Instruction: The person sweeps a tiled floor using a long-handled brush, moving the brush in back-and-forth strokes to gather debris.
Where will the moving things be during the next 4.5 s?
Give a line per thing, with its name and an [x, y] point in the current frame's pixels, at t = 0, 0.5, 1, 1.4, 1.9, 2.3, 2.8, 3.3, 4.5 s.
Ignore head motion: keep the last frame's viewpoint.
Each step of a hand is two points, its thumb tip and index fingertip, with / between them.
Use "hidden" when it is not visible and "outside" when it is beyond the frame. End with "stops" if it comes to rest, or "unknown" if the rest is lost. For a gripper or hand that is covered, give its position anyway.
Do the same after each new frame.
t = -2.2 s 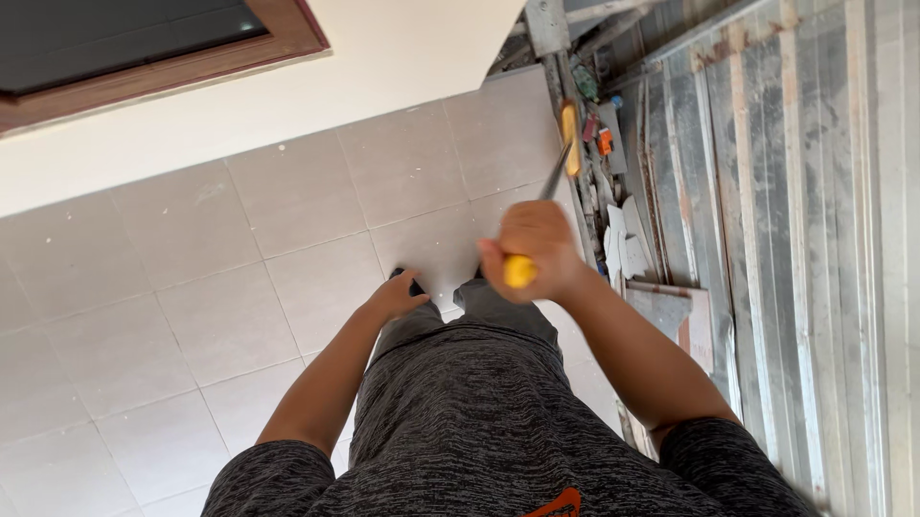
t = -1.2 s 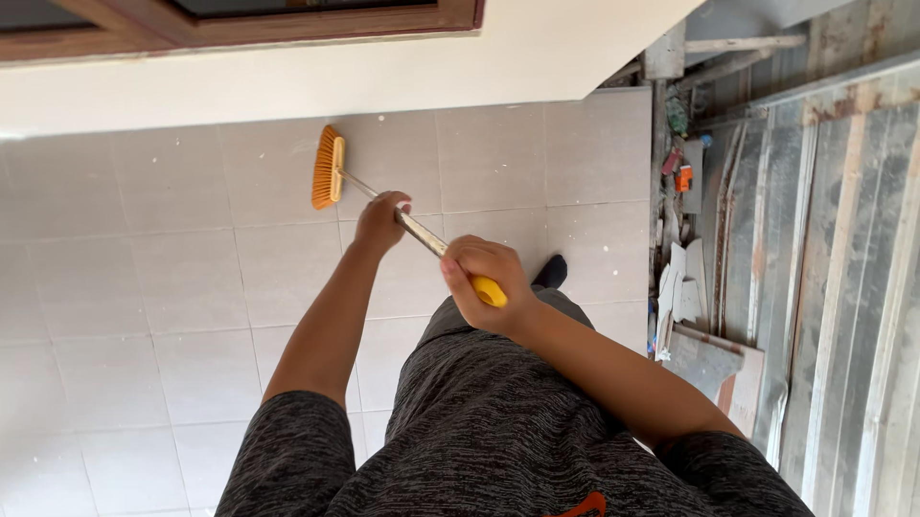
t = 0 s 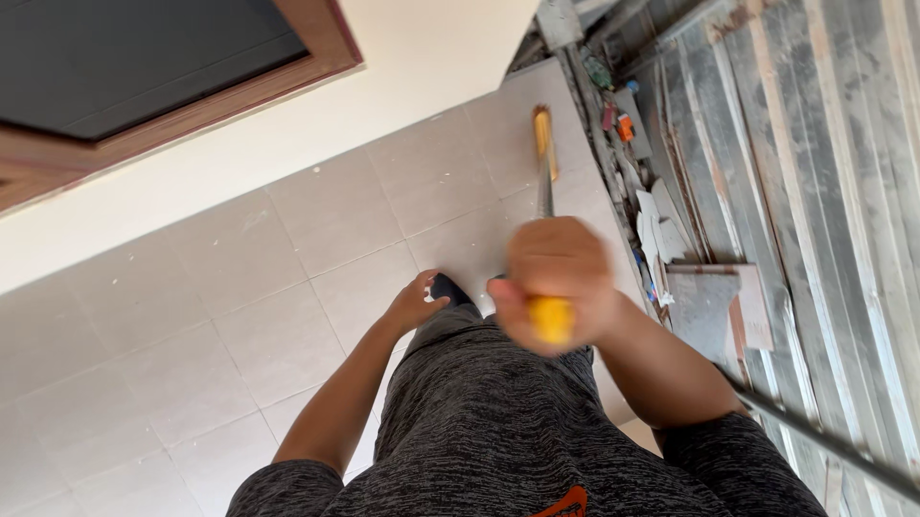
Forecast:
orange broom with metal handle and yellow grip: [546, 198] [386, 279] [371, 275] [490, 253] [594, 244] [534, 369] [321, 299] [328, 292] [431, 375]
left hand: [447, 301]/[434, 270] [387, 264]/[381, 249] [384, 253]/[372, 262] [522, 235]/[511, 224] [531, 318]/[523, 277] [533, 309]/[513, 255] [322, 287]/[320, 276] [362, 248]/[359, 247] [467, 318]/[458, 254]
right hand: [498, 281]/[541, 301] [470, 272]/[479, 295] [392, 325]/[419, 347] [397, 372]/[422, 380] [485, 319]/[516, 328] [640, 495]/[658, 493] [379, 322]/[400, 341] [247, 416]/[288, 425] outside

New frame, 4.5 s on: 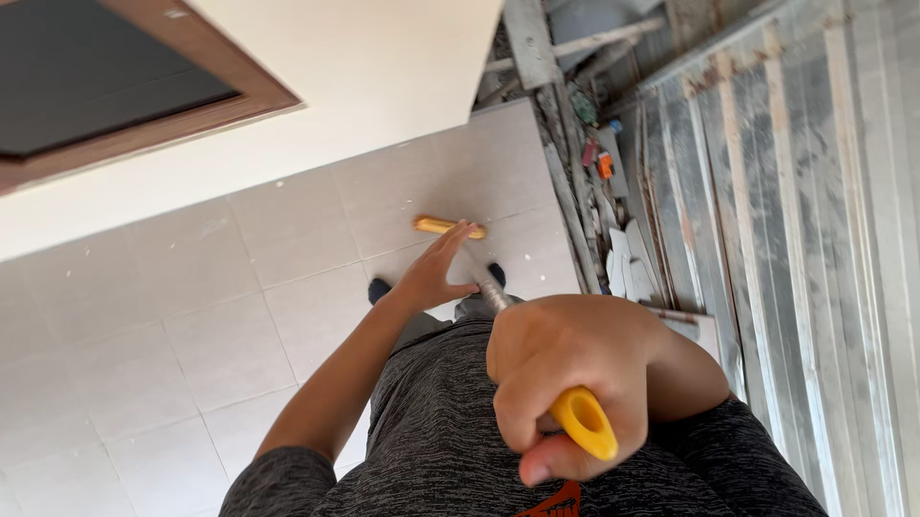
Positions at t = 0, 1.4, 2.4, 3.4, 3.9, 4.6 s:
orange broom with metal handle and yellow grip: [487, 284] [364, 277] [482, 263] [294, 271] [266, 247] [325, 191]
left hand: [476, 290]/[471, 225] [399, 253]/[390, 256] [524, 241]/[516, 229] [310, 250]/[296, 241] [303, 235]/[289, 227] [401, 221]/[383, 197]
right hand: [524, 476]/[553, 444] [324, 403]/[364, 400] [394, 342]/[428, 377] [325, 297]/[335, 312] [232, 275]/[251, 295] [245, 268]/[268, 281]

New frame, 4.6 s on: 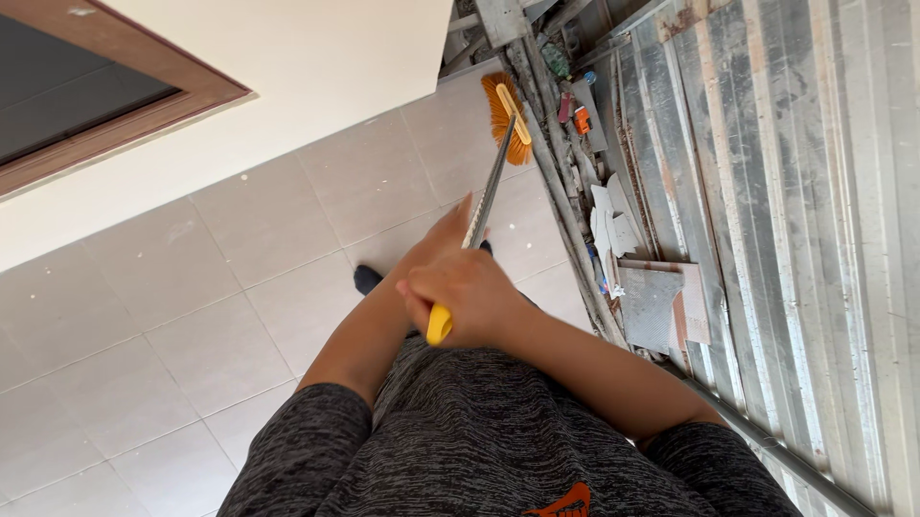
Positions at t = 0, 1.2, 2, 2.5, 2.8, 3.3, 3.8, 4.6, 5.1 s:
orange broom with metal handle and yellow grip: [486, 204] [530, 195] [563, 183] [600, 207] [610, 179] [631, 230] [646, 219] [628, 199] [602, 227]
left hand: [492, 219]/[466, 195] [518, 192]/[531, 172] [643, 195]/[635, 143] [721, 319]/[666, 308] [736, 320]/[687, 309] [812, 385]/[750, 367] [782, 352]/[726, 339] [770, 348]/[735, 326] [697, 399]/[706, 375]
right hand: [405, 290]/[433, 303] [431, 300]/[451, 231] [539, 218]/[552, 217] [557, 180]/[552, 172] [558, 139]/[561, 127] [575, 204]/[575, 198] [597, 178]/[599, 166] [582, 185]/[585, 156] [773, 363]/[727, 309]

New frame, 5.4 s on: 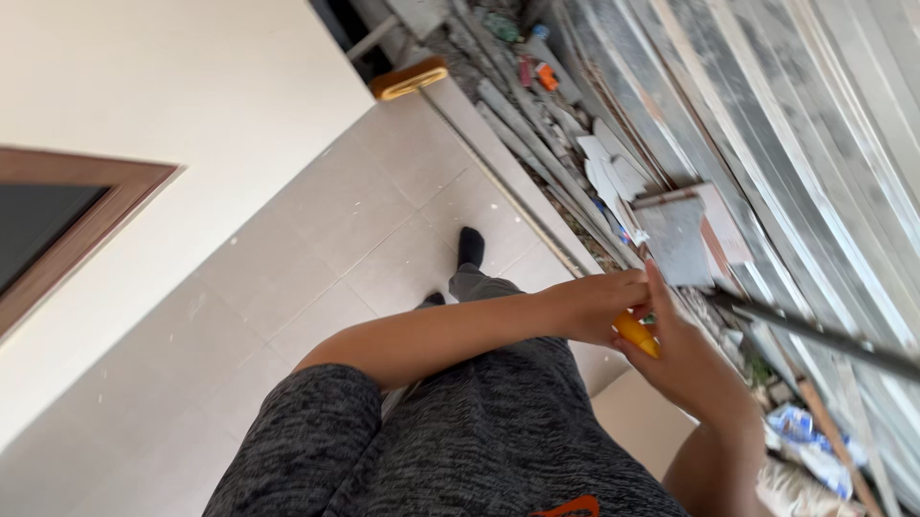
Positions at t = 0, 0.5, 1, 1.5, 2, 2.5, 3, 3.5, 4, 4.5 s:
orange broom with metal handle and yellow grip: [512, 198] [520, 223] [530, 194] [535, 126] [551, 211] [516, 110] [523, 200] [506, 186] [487, 183] [407, 298]
left hand: [625, 353]/[640, 316] [516, 305]/[530, 276] [395, 310]/[386, 306] [430, 293]/[424, 290] [422, 278]/[416, 273] [433, 283]/[427, 281] [429, 317]/[421, 316] [473, 314]/[467, 312] [434, 394]/[430, 396] [442, 361]/[426, 341]
right hand: [614, 339]/[658, 265] [600, 374]/[609, 340] [600, 332]/[606, 309] [594, 215]/[598, 199] [626, 343]/[628, 320] [564, 215]/[567, 196] [627, 310]/[627, 290] [587, 281]/[583, 256] [581, 257]/[579, 237] [559, 352]/[547, 329]

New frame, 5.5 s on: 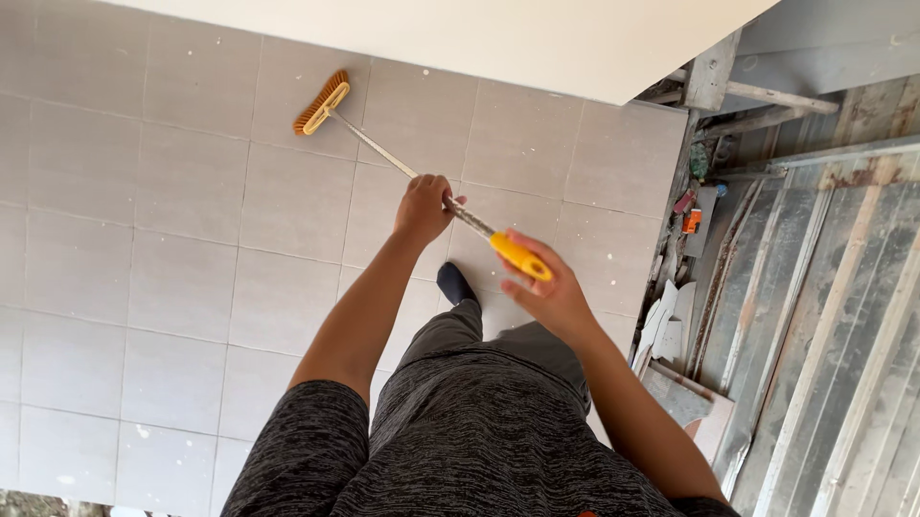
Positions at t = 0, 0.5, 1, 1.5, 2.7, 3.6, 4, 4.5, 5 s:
orange broom with metal handle and yellow grip: [410, 172] [432, 152] [468, 203] [346, 166] [389, 148] [337, 135] [434, 127] [468, 172] [403, 173]
left hand: [462, 199]/[443, 196] [497, 182]/[466, 184] [491, 192]/[461, 205] [374, 158]/[352, 172] [439, 165]/[395, 155] [346, 146]/[347, 135] [460, 139]/[439, 137] [467, 186]/[456, 170] [409, 183]/[391, 176]
right hand: [500, 282]/[504, 239] [520, 211]/[523, 241] [538, 272]/[539, 299] [354, 197]/[377, 220] [358, 153]/[370, 195] [325, 152]/[346, 183] [383, 128]/[408, 172] [455, 210]/[469, 239] [441, 185]/[446, 220]

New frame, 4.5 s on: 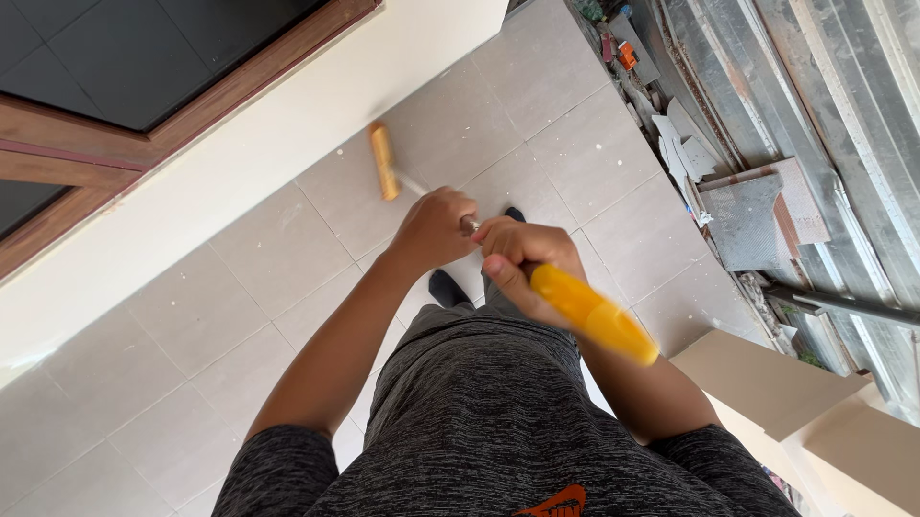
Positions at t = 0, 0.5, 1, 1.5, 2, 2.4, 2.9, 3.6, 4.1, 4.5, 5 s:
orange broom with metal handle and yellow grip: [470, 225] [429, 259] [483, 230] [488, 224] [428, 223] [460, 207] [411, 258] [313, 264] [407, 214] [391, 255] [446, 241]
left hand: [479, 230]/[463, 226] [440, 259]/[424, 265] [509, 213]/[483, 229] [500, 224]/[462, 234] [434, 213]/[418, 228] [490, 185]/[468, 198] [426, 262]/[416, 271] [332, 259]/[331, 258] [427, 214]/[421, 214] [398, 265]/[388, 270] [471, 236]/[448, 244]
right hand: [480, 265]/[507, 276] [459, 251]/[483, 271] [461, 281]/[494, 300] [548, 241]/[564, 261] [459, 228]/[476, 247] [424, 284]/[459, 292] [463, 274]/[477, 277] [323, 281]/[347, 292] [453, 234]/[477, 261] [449, 245]/[470, 268] [429, 304]/[466, 321]

